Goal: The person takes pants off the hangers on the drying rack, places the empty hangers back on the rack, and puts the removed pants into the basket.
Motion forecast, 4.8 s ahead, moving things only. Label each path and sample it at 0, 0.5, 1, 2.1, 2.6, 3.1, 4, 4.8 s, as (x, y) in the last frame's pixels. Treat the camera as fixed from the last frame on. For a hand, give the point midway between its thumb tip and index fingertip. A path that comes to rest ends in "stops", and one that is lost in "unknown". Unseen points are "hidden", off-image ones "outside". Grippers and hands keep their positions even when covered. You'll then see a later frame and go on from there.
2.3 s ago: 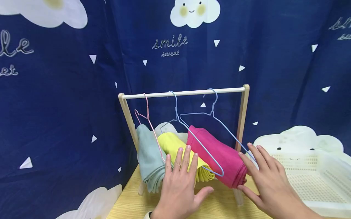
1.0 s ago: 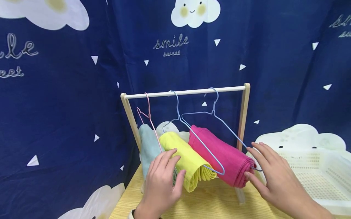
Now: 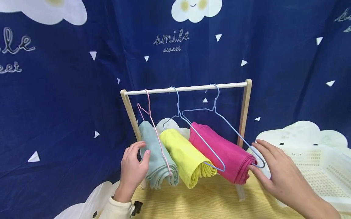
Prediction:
left hand: (149, 148) (142, 142) (139, 137) (138, 123) stops
right hand: (251, 156) (254, 156) (255, 154) (253, 153) (253, 154) (250, 152) (241, 134) (229, 118)

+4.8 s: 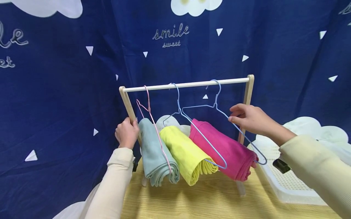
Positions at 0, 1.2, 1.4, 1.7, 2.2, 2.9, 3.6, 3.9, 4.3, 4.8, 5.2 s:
magenta folded pants: (223, 150) (223, 150) (223, 150) (223, 150) (223, 150) (223, 148) (224, 146) (225, 145) (226, 145) (228, 145) (232, 148)
blue wire hanger: (219, 111) (219, 111) (219, 111) (218, 111) (218, 111) (221, 110) (222, 107) (223, 107) (224, 105) (227, 104) (231, 105)
right hand: (230, 115) (218, 112) (217, 112) (214, 111) (215, 112) (219, 110) (222, 107) (223, 106) (224, 104) (227, 104) (230, 105)

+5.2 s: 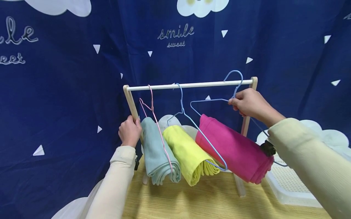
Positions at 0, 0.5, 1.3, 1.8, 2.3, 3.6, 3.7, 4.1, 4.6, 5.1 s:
magenta folded pants: (234, 148) (241, 153) (256, 163) (270, 170) (282, 177) (281, 182) (281, 183) stops
blue wire hanger: (235, 106) (240, 110) (251, 117) (259, 122) (265, 127) (264, 132) (264, 133) (264, 133) stops
left hand: (138, 119) (138, 120) (138, 119) (138, 120) (138, 120) (140, 123) (144, 124) (172, 139) (204, 180) (212, 188)
right hand: (234, 106) (240, 110) (252, 117) (259, 120) (264, 126) (264, 131) (264, 132) (265, 133) stops

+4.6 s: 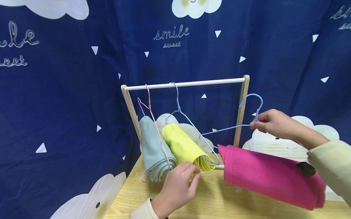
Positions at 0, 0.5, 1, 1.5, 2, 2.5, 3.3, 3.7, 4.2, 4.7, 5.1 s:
blue wire hanger: (256, 130) (256, 131) (255, 131) (255, 132) (255, 133) (254, 133) (255, 135) (255, 136) (257, 138) stops
left hand: (200, 174) (208, 182) (224, 177) (233, 172) (233, 166) (234, 165) (237, 162) stops
right hand: (257, 129) (257, 130) (257, 130) (257, 131) (257, 131) (255, 132) (257, 135) (258, 135) (260, 137) (257, 138) (256, 138)

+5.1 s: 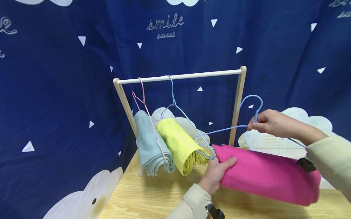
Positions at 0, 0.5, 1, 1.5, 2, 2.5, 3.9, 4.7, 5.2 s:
magenta folded pants: (268, 174) (268, 174) (267, 171) (264, 172) (263, 175) (260, 174) (257, 171) (259, 171) (260, 170)
blue wire hanger: (255, 131) (254, 133) (256, 133) (257, 132) (258, 131) (258, 132) (258, 134) (263, 135) (266, 134)
right hand: (253, 131) (252, 133) (254, 133) (253, 130) (255, 130) (254, 131) (253, 134) (259, 134) (262, 133)

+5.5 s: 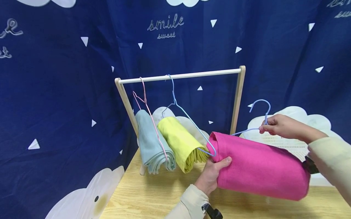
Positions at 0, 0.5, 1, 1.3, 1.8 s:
magenta folded pants: (259, 166) (255, 163) (252, 163) (251, 160) (254, 161)
blue wire hanger: (266, 132) (267, 133) (268, 132) (270, 132) (281, 133)
left hand: (233, 156) (229, 155) stops
right hand: (261, 131) (263, 131) (264, 130) (266, 130) (278, 131)

